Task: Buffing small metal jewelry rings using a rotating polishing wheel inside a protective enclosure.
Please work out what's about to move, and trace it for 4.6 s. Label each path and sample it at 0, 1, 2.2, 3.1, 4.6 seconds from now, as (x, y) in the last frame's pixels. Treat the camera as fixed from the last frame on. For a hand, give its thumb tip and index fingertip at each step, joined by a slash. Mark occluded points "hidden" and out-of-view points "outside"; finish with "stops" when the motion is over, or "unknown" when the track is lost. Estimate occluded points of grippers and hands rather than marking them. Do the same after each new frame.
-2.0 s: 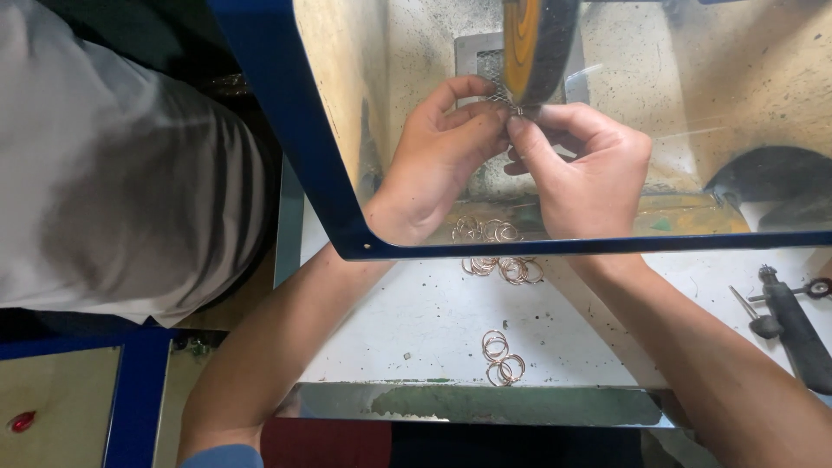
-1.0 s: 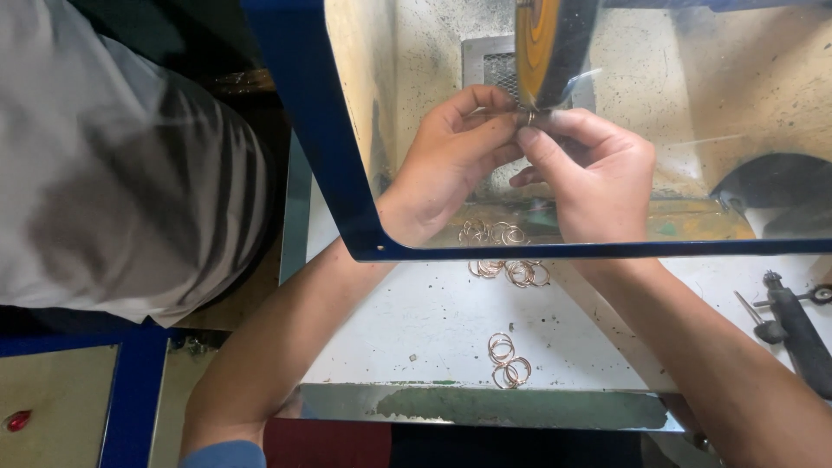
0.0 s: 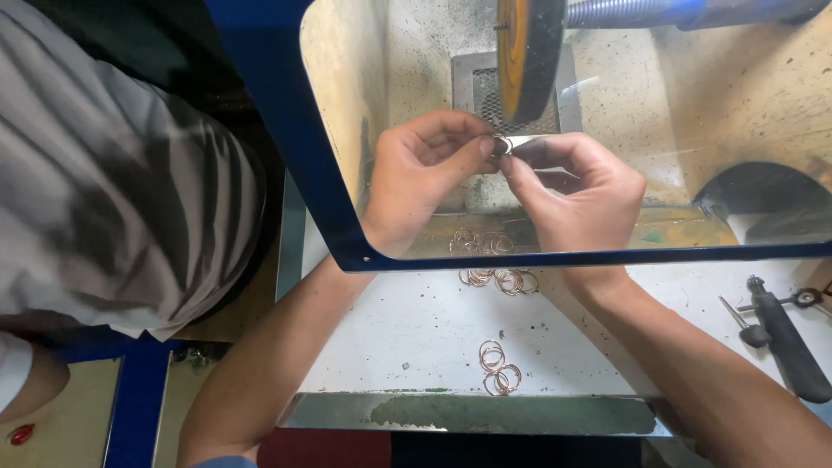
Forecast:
right hand: (507, 152)/(515, 148) (518, 148)/(511, 140) (510, 146)/(506, 134) (510, 149)/(512, 142) (512, 143)/(508, 131)

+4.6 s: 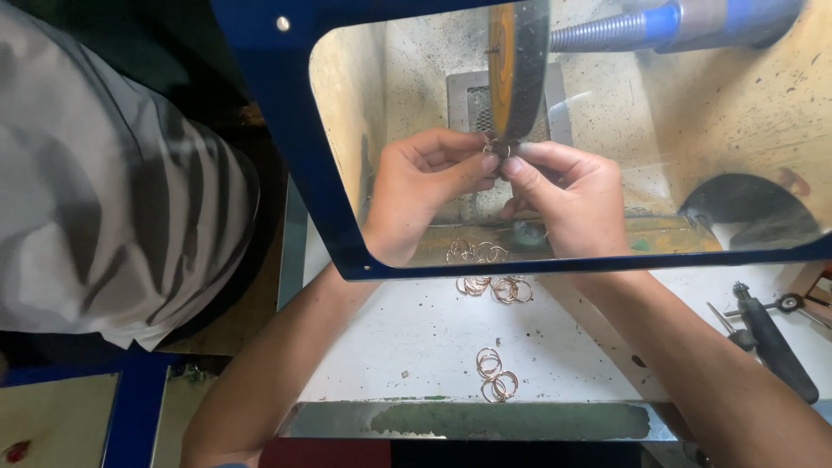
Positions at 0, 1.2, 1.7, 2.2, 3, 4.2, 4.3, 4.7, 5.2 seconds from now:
left hand: (499, 163)/(490, 145) (494, 161)/(486, 145) (494, 154)/(483, 132) (495, 151)/(493, 141) (499, 143)/(510, 139) (506, 143)/(513, 140) stops
right hand: (503, 159)/(500, 147) (496, 165)/(497, 148) (495, 157)/(498, 142) (494, 152)/(492, 142) (486, 160)/(496, 145) (489, 165)/(499, 150) (491, 164)/(498, 149) (505, 147)/(499, 146) (494, 155)/(498, 147)

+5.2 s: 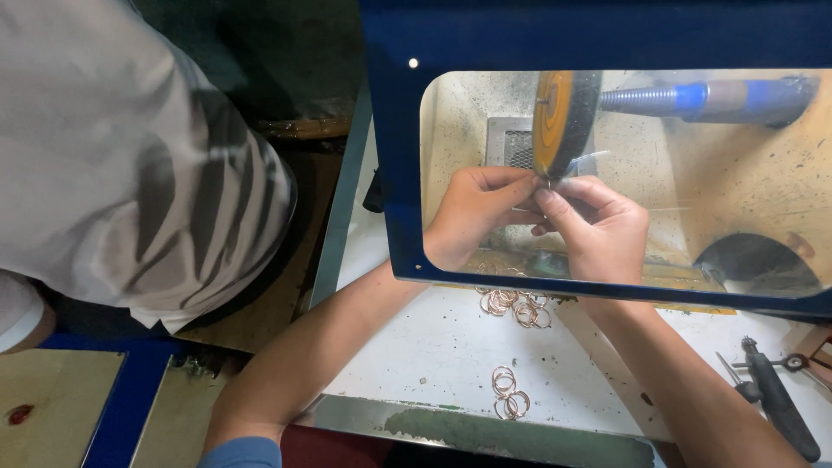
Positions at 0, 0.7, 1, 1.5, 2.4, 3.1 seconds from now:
small metal ring: (546, 183) (547, 183) (543, 187) (543, 183) (532, 198) (504, 377)
left hand: (546, 180)/(557, 179) (551, 182)/(559, 180) (550, 180)/(554, 181) (544, 183)/(553, 180) (514, 174)/(527, 177) (505, 175)/(524, 183)
right hand: (535, 189)/(538, 183) (542, 190)/(540, 185) (532, 199)/(537, 185) (536, 189)/(537, 180) (540, 204)/(540, 198) (515, 365)/(520, 382)

